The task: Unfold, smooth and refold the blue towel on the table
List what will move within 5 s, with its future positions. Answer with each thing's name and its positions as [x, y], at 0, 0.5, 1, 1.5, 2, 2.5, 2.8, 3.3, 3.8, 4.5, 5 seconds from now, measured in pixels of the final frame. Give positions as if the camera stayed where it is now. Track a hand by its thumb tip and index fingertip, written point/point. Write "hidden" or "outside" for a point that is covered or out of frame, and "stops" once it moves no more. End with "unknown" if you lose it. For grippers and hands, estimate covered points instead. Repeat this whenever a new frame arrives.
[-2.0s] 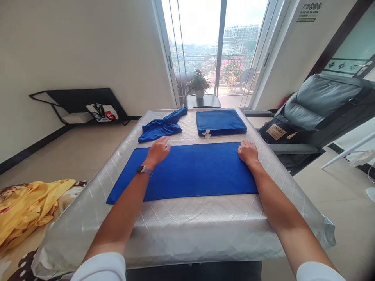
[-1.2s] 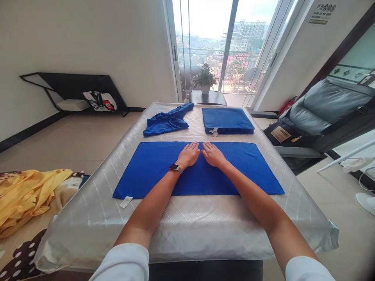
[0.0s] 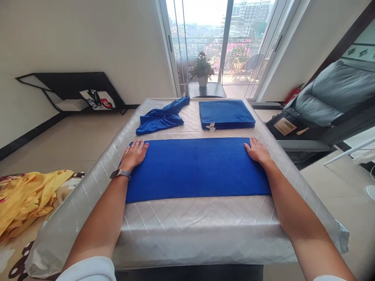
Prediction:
left hand: [147, 146]/[143, 141] [142, 144]/[137, 141] [142, 144]/[137, 140] [142, 144]/[137, 140] [195, 161]/[194, 149] [177, 171]/[175, 158] [124, 187]/[124, 172] [190, 189]/[189, 171] [135, 191]/[131, 175] [128, 199]/[123, 182] [201, 167]/[198, 154]
right hand: [245, 144]/[250, 138] [245, 144]/[252, 138] [246, 143]/[251, 138] [247, 144]/[252, 138] [194, 163]/[197, 151] [234, 165]/[239, 154] [262, 168]/[266, 158] [197, 184]/[199, 168] [249, 182]/[251, 167] [265, 184]/[265, 171] [199, 166]/[200, 154]

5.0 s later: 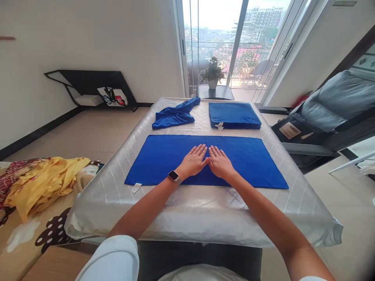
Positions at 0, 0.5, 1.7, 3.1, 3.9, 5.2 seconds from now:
left hand: [210, 159]/[207, 148] [208, 160]/[205, 149] [149, 154]/[142, 147] [149, 154]/[142, 147] [199, 145]/[197, 139] [202, 143]/[199, 137]
right hand: [208, 159]/[209, 149] [207, 160]/[211, 150] [259, 159]/[265, 153] [259, 160]/[265, 153] [259, 161]/[264, 153] [223, 142]/[227, 136]

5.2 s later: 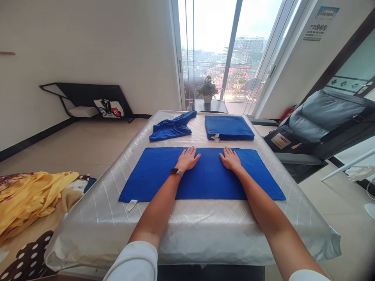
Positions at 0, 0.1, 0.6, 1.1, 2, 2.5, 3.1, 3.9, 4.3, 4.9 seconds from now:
left hand: [200, 155]/[196, 148] [196, 154]/[192, 148] [155, 152]/[148, 148] [154, 152]/[149, 148] [166, 151]/[166, 147] [207, 154]/[206, 148] [174, 152]/[170, 147] [149, 149]/[143, 147] [199, 159]/[197, 151] [207, 166]/[203, 157]
right hand: [220, 154]/[224, 148] [228, 154]/[232, 148] [247, 154]/[252, 150] [247, 154]/[252, 150] [238, 154]/[237, 148] [202, 157]/[202, 149] [238, 153]/[242, 148] [248, 153]/[253, 150] [215, 159]/[215, 151] [202, 168]/[203, 158]

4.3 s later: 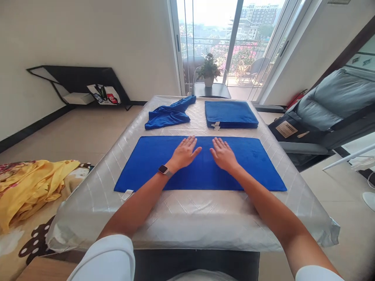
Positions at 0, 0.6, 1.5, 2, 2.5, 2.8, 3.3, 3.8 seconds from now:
left hand: [197, 148]/[195, 139] [206, 156]/[202, 146] [149, 159]/[142, 151] [205, 171]/[203, 156] [157, 175]/[152, 162] [141, 177]/[133, 164] [137, 183]/[130, 169] [175, 174]/[171, 159]
right hand: [215, 148]/[215, 140] [201, 157]/[202, 147] [258, 159]/[264, 153] [204, 172]/[204, 159] [244, 176]/[247, 164] [262, 176]/[267, 166] [262, 178]/[268, 168] [236, 172]/[236, 159]

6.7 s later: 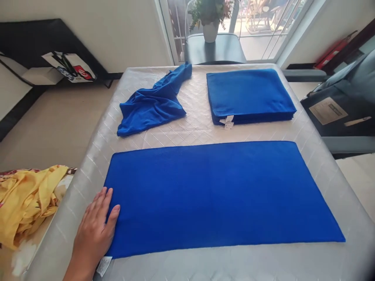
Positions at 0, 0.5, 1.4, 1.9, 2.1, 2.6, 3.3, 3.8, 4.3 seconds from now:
blue rectangular towel with white tag: [211, 193] [211, 193] [211, 193] [211, 193] [211, 193] [211, 193] [211, 193] [205, 181] [205, 179]
left hand: [116, 211]/[107, 189] [117, 206]/[111, 185] [117, 201]/[115, 183] [114, 204]/[114, 186] [114, 204]/[114, 186] [115, 204]/[114, 186] [138, 206]/[141, 184] [214, 157]/[210, 144] [172, 157]/[168, 144]

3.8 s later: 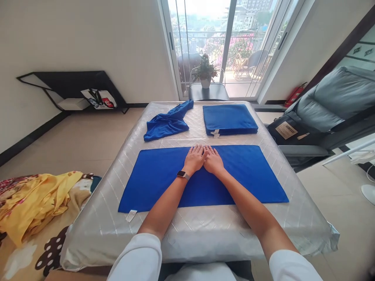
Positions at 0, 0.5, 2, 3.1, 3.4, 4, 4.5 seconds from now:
left hand: [207, 153]/[205, 147] [179, 153]/[176, 146] [174, 152]/[174, 150] [162, 154]/[158, 147] [153, 155]/[148, 149] [152, 154]/[148, 147] [208, 168]/[205, 158]
right hand: [203, 158]/[203, 148] [224, 153]/[227, 146] [233, 152]/[232, 145] [245, 152]/[251, 146] [252, 152]/[258, 147] [254, 152]/[259, 147] [205, 166]/[207, 156]

